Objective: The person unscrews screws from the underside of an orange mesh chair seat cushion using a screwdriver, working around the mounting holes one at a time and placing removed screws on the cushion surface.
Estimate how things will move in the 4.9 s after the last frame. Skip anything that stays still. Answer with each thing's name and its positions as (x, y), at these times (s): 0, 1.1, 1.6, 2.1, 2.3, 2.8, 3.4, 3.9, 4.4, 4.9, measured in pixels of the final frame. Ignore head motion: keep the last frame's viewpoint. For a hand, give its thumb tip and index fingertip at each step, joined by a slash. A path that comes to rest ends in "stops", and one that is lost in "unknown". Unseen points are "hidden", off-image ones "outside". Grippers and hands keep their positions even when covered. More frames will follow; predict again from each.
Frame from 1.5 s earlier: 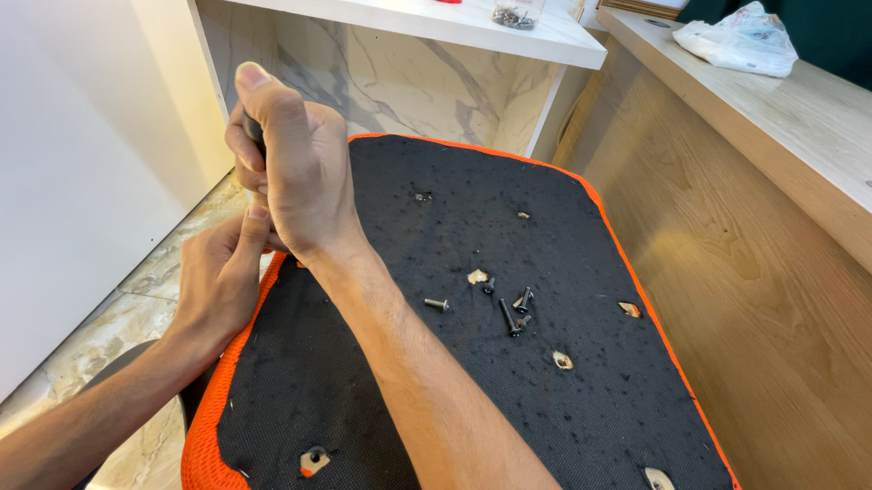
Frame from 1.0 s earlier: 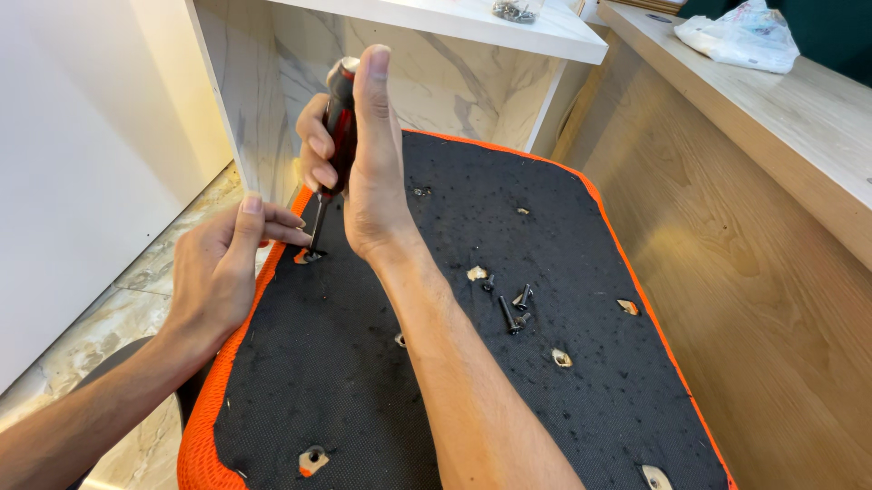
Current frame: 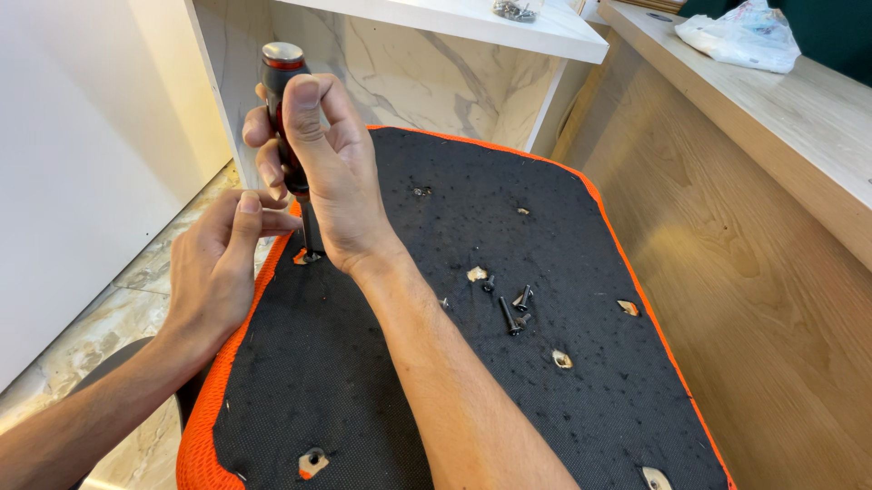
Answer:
red and black screwdriver: (292, 152) (306, 108) (318, 100) (297, 114) (289, 120) (270, 132) (296, 128) (271, 158) (290, 156) (307, 154)
left hand: (247, 193)/(278, 208) (260, 192)/(302, 223) (265, 188)/(303, 230) (269, 191)/(308, 223) (255, 190)/(303, 222) (236, 189)/(298, 226) (240, 185)/(310, 228) stops
right hand: (311, 87)/(269, 106) (332, 36)/(300, 131) (282, 24)/(273, 138) (320, 50)/(296, 140) (304, 42)/(282, 137) (279, 58)/(278, 152) (311, 54)/(289, 139) (263, 70)/(268, 170) (302, 54)/(283, 141) (297, 60)/(304, 164)

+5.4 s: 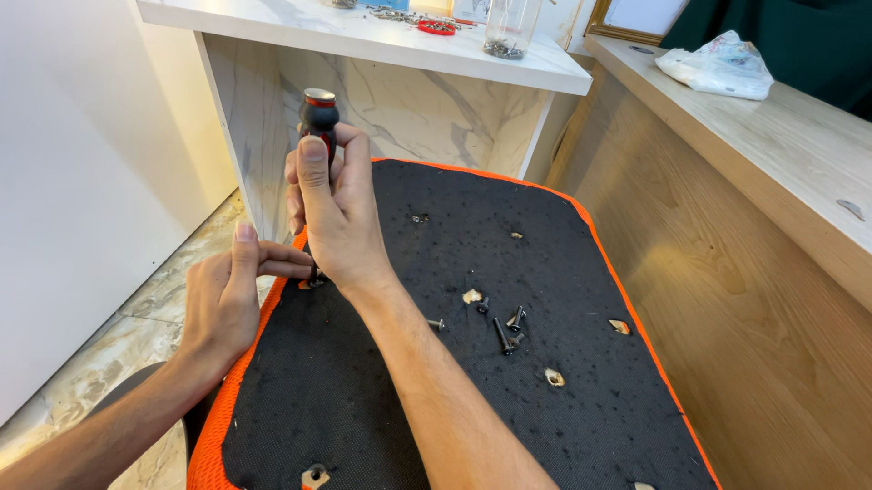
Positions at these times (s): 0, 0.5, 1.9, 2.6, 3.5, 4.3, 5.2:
red and black screwdriver: (319, 170) (287, 156) (321, 187) (327, 185) (335, 189) (347, 192) (356, 194)
right hand: (310, 143)/(299, 139) (294, 153)/(286, 152) (358, 135)/(293, 148) (361, 141)/(316, 144) (379, 138)/(319, 148) (386, 153)/(344, 152) (404, 153)/(356, 161)

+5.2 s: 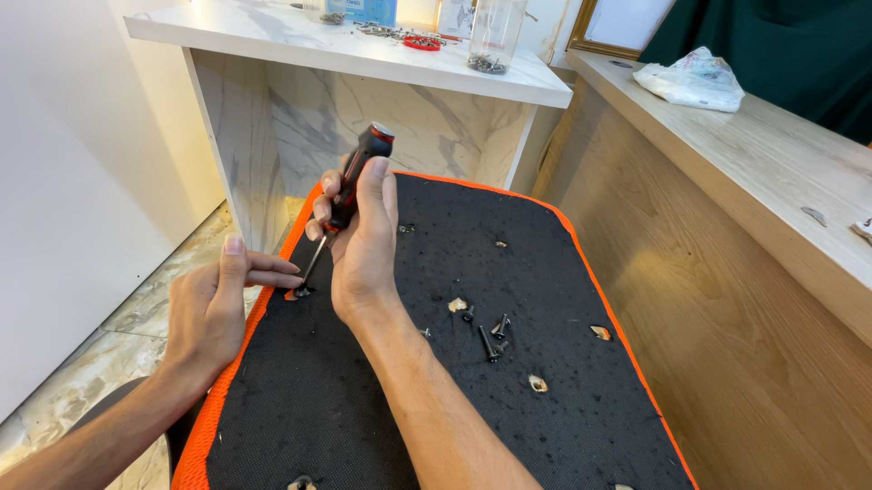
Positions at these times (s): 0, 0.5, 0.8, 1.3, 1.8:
left hand: (231, 234)/(290, 272) (228, 235)/(288, 270) (228, 234)/(286, 260) (229, 237)/(288, 265) (278, 261)/(297, 263)
right hand: (390, 164)/(344, 172) (376, 158)/(313, 161) (383, 159)/(329, 164) (389, 158)/(324, 163) (390, 156)/(331, 166)

